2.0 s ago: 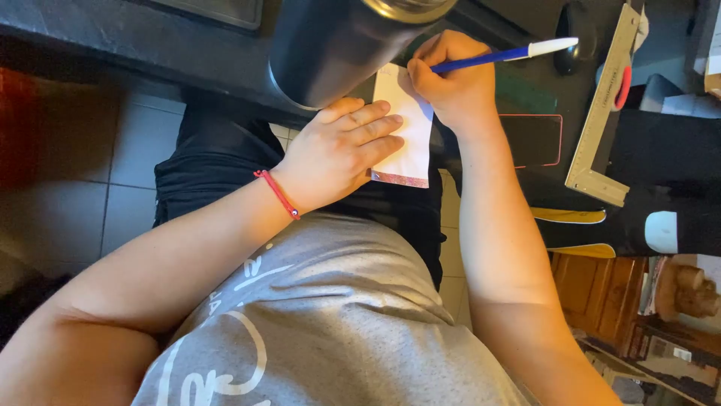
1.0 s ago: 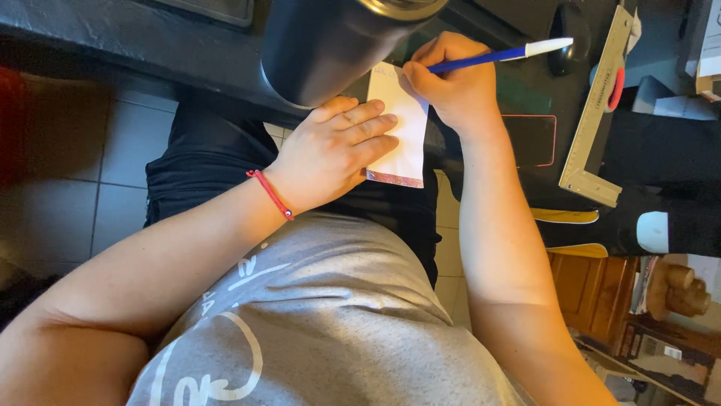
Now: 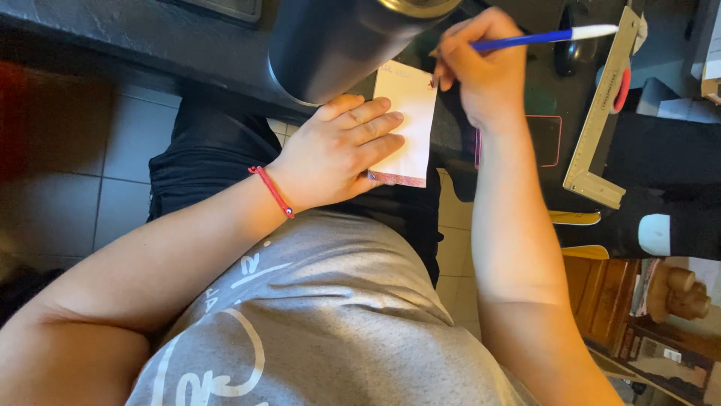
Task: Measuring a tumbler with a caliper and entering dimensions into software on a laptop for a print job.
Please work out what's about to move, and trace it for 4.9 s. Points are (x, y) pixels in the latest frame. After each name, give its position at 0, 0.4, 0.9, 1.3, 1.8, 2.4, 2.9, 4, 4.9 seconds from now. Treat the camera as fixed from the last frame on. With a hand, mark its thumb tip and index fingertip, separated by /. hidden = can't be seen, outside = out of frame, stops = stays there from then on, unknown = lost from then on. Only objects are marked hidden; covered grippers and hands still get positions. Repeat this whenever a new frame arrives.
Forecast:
blue ballpoint pen with white cap: (527, 39) (577, 121) (524, 218) (561, 184) (496, 62) (485, 57) (484, 51) (482, 64) (474, 67)
left hand: (385, 174)/(400, 140) (400, 190)/(409, 138) (401, 183)/(412, 142) (403, 183)/(412, 144) (395, 180)/(411, 142) (405, 181)/(420, 141) (405, 180)/(416, 143) stops
right hand: (441, 38)/(458, 47) (512, 91)/(522, 88) (465, 172)/(463, 175) (493, 155)/(480, 145) (416, 65)/(429, 58) (421, 66)/(424, 64) (423, 67)/(424, 67) (406, 69)/(419, 78) (405, 69)/(412, 77)

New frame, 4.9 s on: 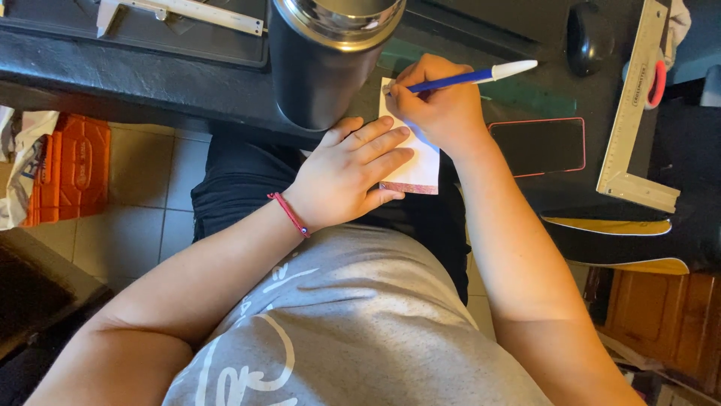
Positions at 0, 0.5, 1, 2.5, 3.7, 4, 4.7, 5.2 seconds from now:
blue ballpoint pen with white cap: (463, 79) (465, 75) (463, 76) (471, 73) (482, 61) (481, 67) (478, 78) (481, 75)
right hand: (398, 89)/(405, 96) (395, 89)/(409, 94) (396, 88)/(408, 93) (397, 91)/(412, 95) (410, 84)/(430, 90) (404, 91)/(421, 95) stops

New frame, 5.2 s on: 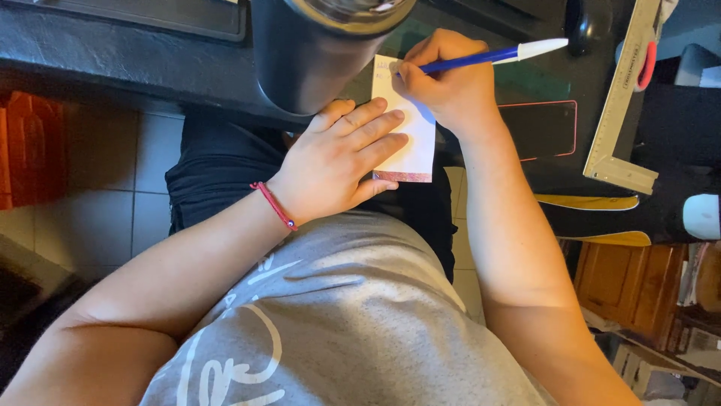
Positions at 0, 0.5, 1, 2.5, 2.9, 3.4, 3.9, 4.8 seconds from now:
blue ballpoint pen with white cap: (484, 58) (490, 58) (487, 55) (495, 46) (442, 43) stops
black and steel tumbler: (319, 47) (319, 47) (319, 47) (319, 47) (319, 47) (329, 29) (200, 310) outside
left hand: (397, 183)/(403, 141) (396, 184)/(403, 141) (395, 183)/(401, 141) (395, 184)/(403, 141) (381, 198)/(411, 152) (344, 113)/outside (131, 363)/(70, 235) outside
right hand: (398, 70)/(413, 74) (403, 70)/(421, 77) (403, 69)/(419, 76) (407, 68)/(426, 72) (457, 81)/(458, 64) (379, 200)/(371, 162) (438, 80)/(414, 58) outside

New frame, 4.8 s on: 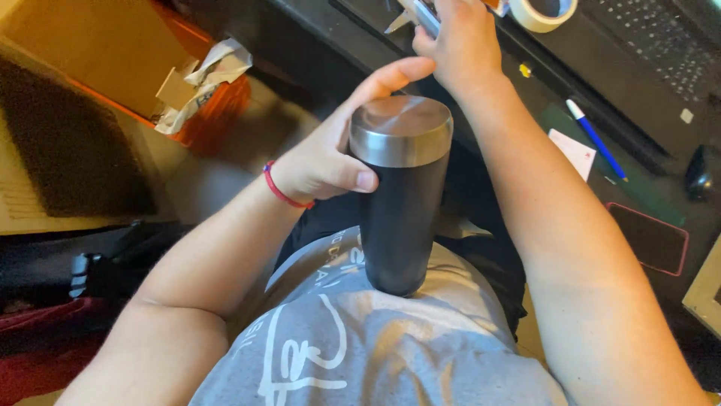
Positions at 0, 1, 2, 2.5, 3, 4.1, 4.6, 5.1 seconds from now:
black and steel tumbler: (400, 197) (596, 344) outside outside outside outside outside (586, 396)
steel vernier caliper: (419, 14) outside outside outside (664, 275) (657, 287) (655, 280) (651, 269)
left hand: (369, 185)/(427, 66) (580, 246)/(659, 219) (708, 335)/(710, 343) (634, 287)/(663, 288) (583, 243)/(676, 282) (592, 268)/(660, 285) (583, 274)/(649, 278) (570, 250)/(638, 264)
right hand: (424, 30)/(433, 12) outside unknown

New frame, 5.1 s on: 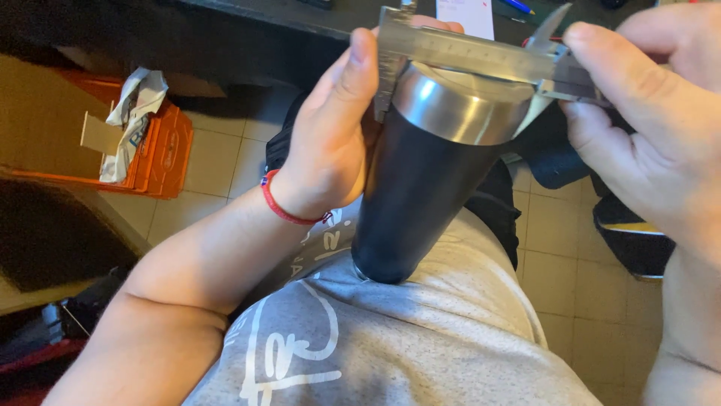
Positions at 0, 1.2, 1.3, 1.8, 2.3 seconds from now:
steel vernier caliper: (518, 64) (485, 58) stops
left hand: (361, 39)/(443, 29) (361, 32)/(448, 31) (357, 32)/(444, 31) (361, 36)/(451, 38) (387, 61)/(430, 26)
right hand: (571, 74)/(582, 26) (572, 73)/(555, 22) (572, 73)/(555, 24) (587, 64)/(565, 27) (590, 61)/(564, 34)

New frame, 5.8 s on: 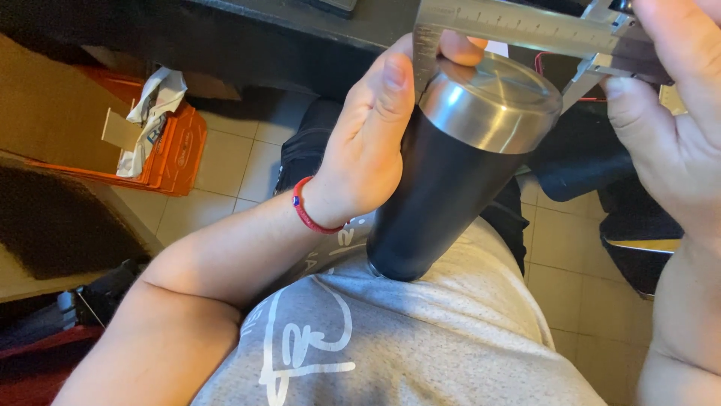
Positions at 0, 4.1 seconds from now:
black and steel tumbler: (451, 169) (427, 173)
steel vernier caliper: (563, 34) (497, 53)
left hand: (395, 69)/(468, 57) (343, 75)/(378, 68)
right hand: (625, 65)/outside (576, 83)/(571, 9)

